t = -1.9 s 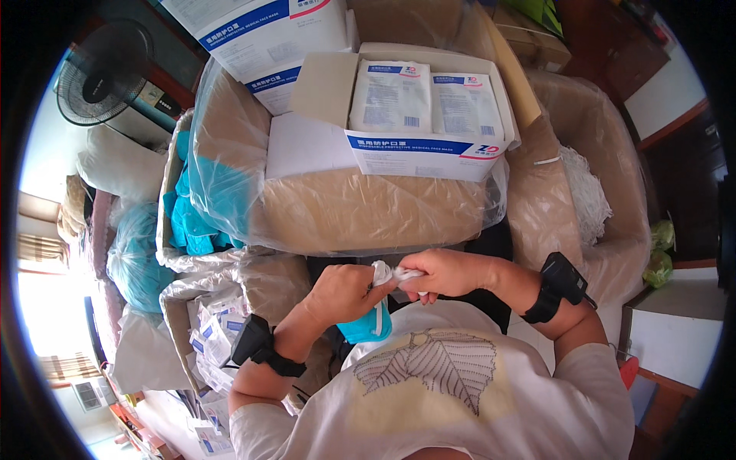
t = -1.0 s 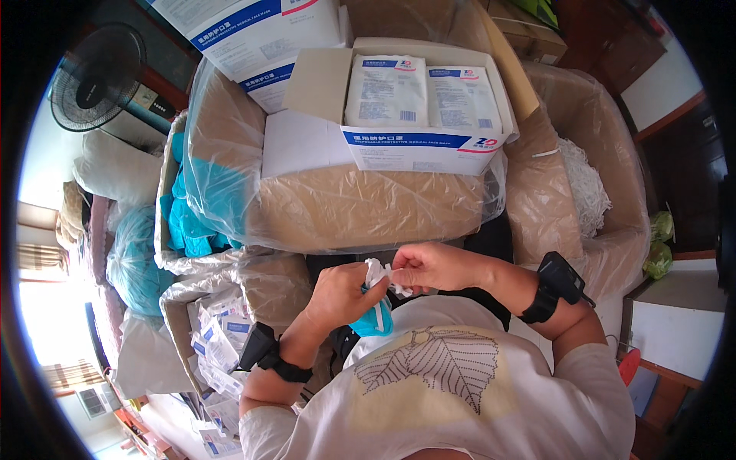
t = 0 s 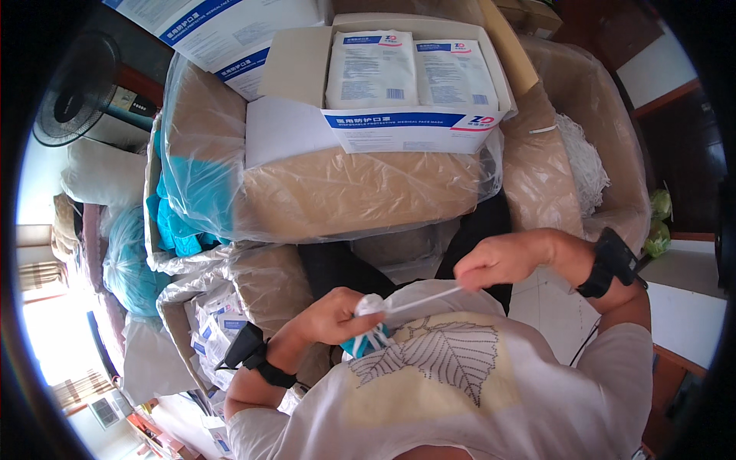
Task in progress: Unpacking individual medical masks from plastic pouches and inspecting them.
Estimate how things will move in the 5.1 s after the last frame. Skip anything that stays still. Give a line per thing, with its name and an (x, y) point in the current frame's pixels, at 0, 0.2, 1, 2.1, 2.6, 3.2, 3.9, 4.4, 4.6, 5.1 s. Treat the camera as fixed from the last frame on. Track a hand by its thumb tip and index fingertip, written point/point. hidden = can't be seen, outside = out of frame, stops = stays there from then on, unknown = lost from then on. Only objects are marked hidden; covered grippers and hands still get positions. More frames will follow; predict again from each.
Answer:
teal folded face masks: (363, 340) (336, 328) (365, 322) (347, 322) (356, 312) (349, 342) (332, 269) (346, 269) (352, 258) (362, 253)
bunch of white elastic straps: (373, 307) (326, 285) (360, 267) (350, 266) (350, 250) (363, 312) (287, 212) (310, 219) (338, 226) (394, 203)
left hand: (377, 314)/(376, 321) (325, 281)/(339, 287) (348, 267)/(361, 280) (340, 258)/(361, 259) (356, 259)/(366, 267) (359, 323)/(350, 325) (285, 216)/(295, 199) (283, 219)/(300, 206) (279, 223)/(309, 217) (335, 237)/(325, 213)
right hand: (465, 280)/(474, 286) (512, 211)/(515, 224) (373, 272)/(360, 259) (364, 282)/(366, 269) (366, 272)/(366, 285) (461, 312)/(469, 316) (386, 252)/(382, 227) (348, 274)/(342, 276) (361, 238)/(346, 241) (387, 210)/(374, 217)

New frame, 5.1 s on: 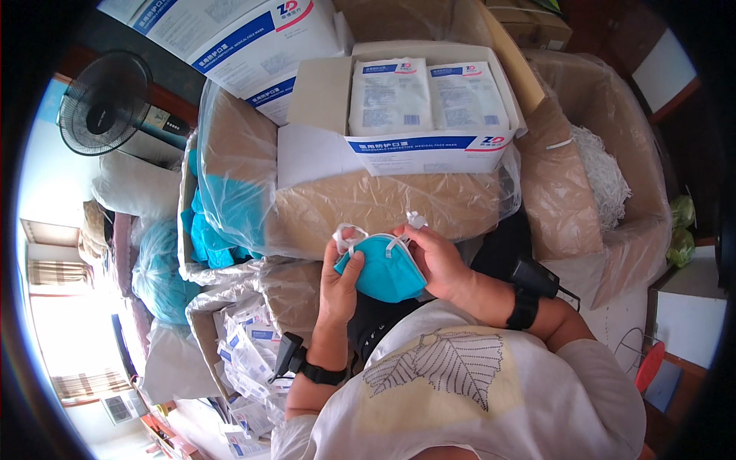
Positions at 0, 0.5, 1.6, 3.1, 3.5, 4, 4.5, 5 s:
teal folded face masks: (384, 268) (386, 259) (285, 258) (263, 263) (204, 225) hidden hidden hidden
bunch of white elastic straps: (414, 222) (432, 212) (429, 308) (391, 391) (452, 250) (620, 165) hidden hidden
left hand: (360, 253)/(351, 231) (342, 257)/(319, 236) (235, 250)/(260, 233) (247, 253)/(260, 257) (188, 237)/(202, 231) (183, 216)/(183, 213) (405, 151)/(400, 112) (427, 148)/(423, 124)
right hand: (408, 228)/(396, 234) (415, 232)/(407, 243) (422, 285)/(426, 287) (375, 344)/(380, 335) (463, 246)/(464, 254) (621, 160)/(630, 163) (456, 81)/(472, 77) (467, 58)/(476, 56)

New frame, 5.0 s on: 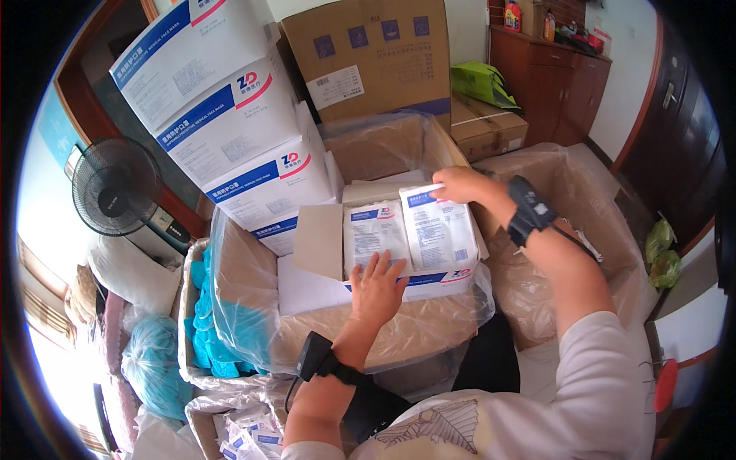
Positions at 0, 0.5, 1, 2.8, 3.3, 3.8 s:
white and blue mask pouches: (438, 227) (437, 238) (391, 377) (366, 392) stops
teal folded face masks: hidden hidden hidden (353, 377) (366, 368) (357, 376)
left hand: (407, 282)/(402, 263) (420, 236)/(401, 210) (385, 361)/(387, 350) (325, 348)/(333, 352) (342, 349)/(344, 352) (326, 355)/(331, 355)
right hand: (435, 196)/(443, 191) (470, 210)/(474, 203) (413, 353)/(420, 343) (418, 408)/(424, 397) (373, 379)/(383, 370) (366, 385)/(375, 376)

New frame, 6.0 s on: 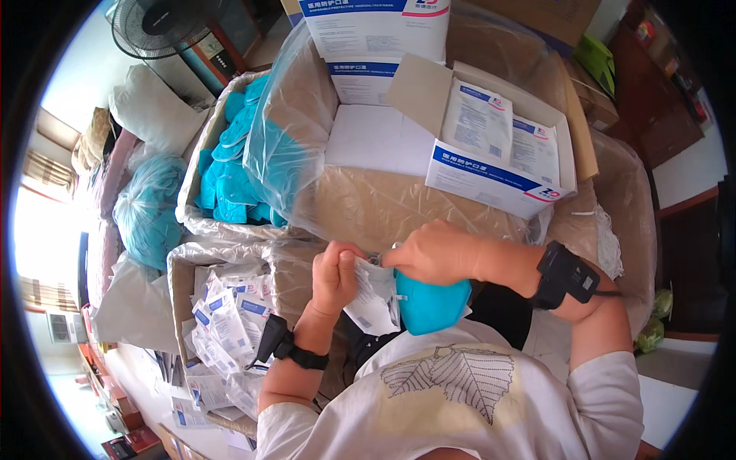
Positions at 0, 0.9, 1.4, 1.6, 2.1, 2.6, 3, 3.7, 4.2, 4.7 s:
white and blue mask pouches: (373, 297) (357, 313) (346, 320) (272, 297) hidden hidden hidden hidden hidden hidden
teal folded face masks: (432, 301) (401, 324) (374, 246) (466, 143) (416, 248) (454, 266) (452, 274) (438, 286) (422, 278) (399, 328)
bunch of white elastic straps: hidden hidden hidden (428, 160) (448, 192) (463, 218) (472, 235) (456, 267) (443, 292) (455, 293)
left hand: (349, 249)/(357, 253) (343, 246)/(348, 249) (294, 256)/(301, 258) (221, 291)/(227, 289) (360, 233)/(382, 222) (417, 260)/(424, 257) (444, 268)/(443, 256) (446, 246)/(444, 234) (458, 204)/(443, 225) (456, 320)/(435, 296)
right hand: (402, 266)/(391, 267) (382, 286)/(389, 285) (404, 213)/(396, 225) (493, 144)/(478, 152) (448, 236)/(443, 235) (504, 252)/(491, 250) (480, 260)/(477, 261) (443, 285)/(445, 278) (432, 317)/(420, 319) (455, 293)/(449, 300)

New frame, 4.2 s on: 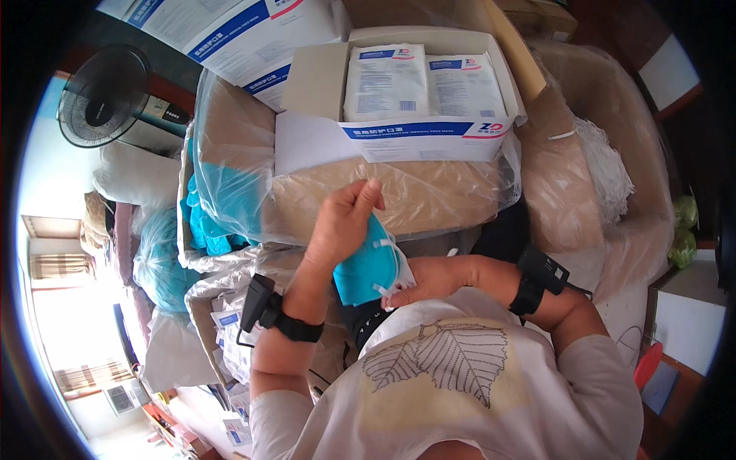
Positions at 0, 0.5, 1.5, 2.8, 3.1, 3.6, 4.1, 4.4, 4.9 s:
teal folded face masks: (366, 267) (364, 318) (363, 306) (387, 319) (389, 325) (364, 331) (373, 296) (361, 311) (344, 266)
bunch of white elastic straps: (399, 274) (412, 271) (383, 265) (401, 287) (407, 296) (385, 303) (379, 261) (374, 280) (330, 232)
left hand: (376, 183)/(375, 207) (418, 300)/(402, 277) (372, 268)/(377, 277) (403, 294)/(390, 290) (407, 305)/(394, 299) (382, 309)/(379, 307) (377, 268)/(365, 268) (372, 288)/(370, 285) (306, 225)/(328, 218)
right hand: (389, 303)/(385, 305) (410, 272)/(410, 280) (411, 258)/(406, 256) (407, 290)/(421, 295) (405, 301)/(426, 312) (439, 308)/(463, 318) (378, 258)/(390, 285) (398, 290)/(418, 302) (425, 245)/(428, 244)

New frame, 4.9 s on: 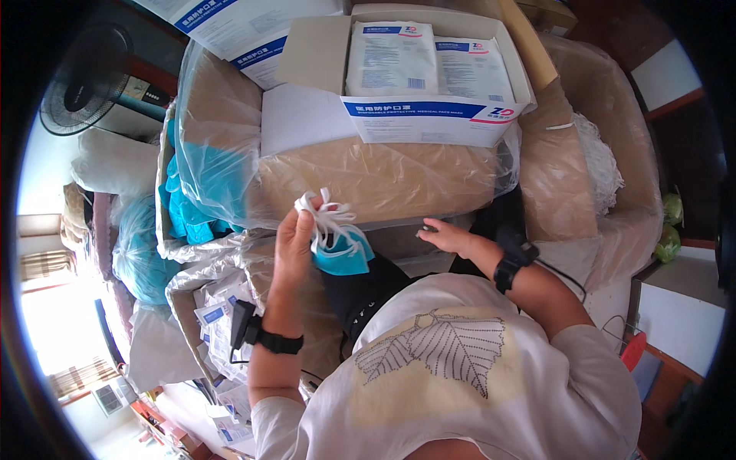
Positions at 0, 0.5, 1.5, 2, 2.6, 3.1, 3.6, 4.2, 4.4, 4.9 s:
teal folded face masks: (343, 253) (359, 249) (354, 230) (229, 187) (304, 265) (330, 230) (310, 231) (289, 273) (241, 253) (194, 209)
bunch of white elastic straps: (327, 216) (358, 207) (345, 271) (611, 130) (337, 235) (387, 220) (417, 278) (376, 327) (402, 348) (534, 138)
left hand: (301, 208)/(324, 200) (299, 195)/(320, 193) (336, 216)/(326, 208) (192, 188)/(205, 175) (286, 169)/(365, 158) (290, 213)/(307, 172) (299, 197)/(293, 202) (265, 234)/(269, 238) (211, 238)/(220, 245) (179, 210)/(184, 211)
right hand: (420, 231)/(422, 229) (374, 248)/(366, 247) (367, 334)/(395, 312) (559, 135)/(544, 158) (344, 246)/(343, 193) (386, 207)/(385, 197) (413, 273)/(425, 276) (367, 333)/(368, 321) (383, 330)/(395, 308) (551, 112)/(539, 111)

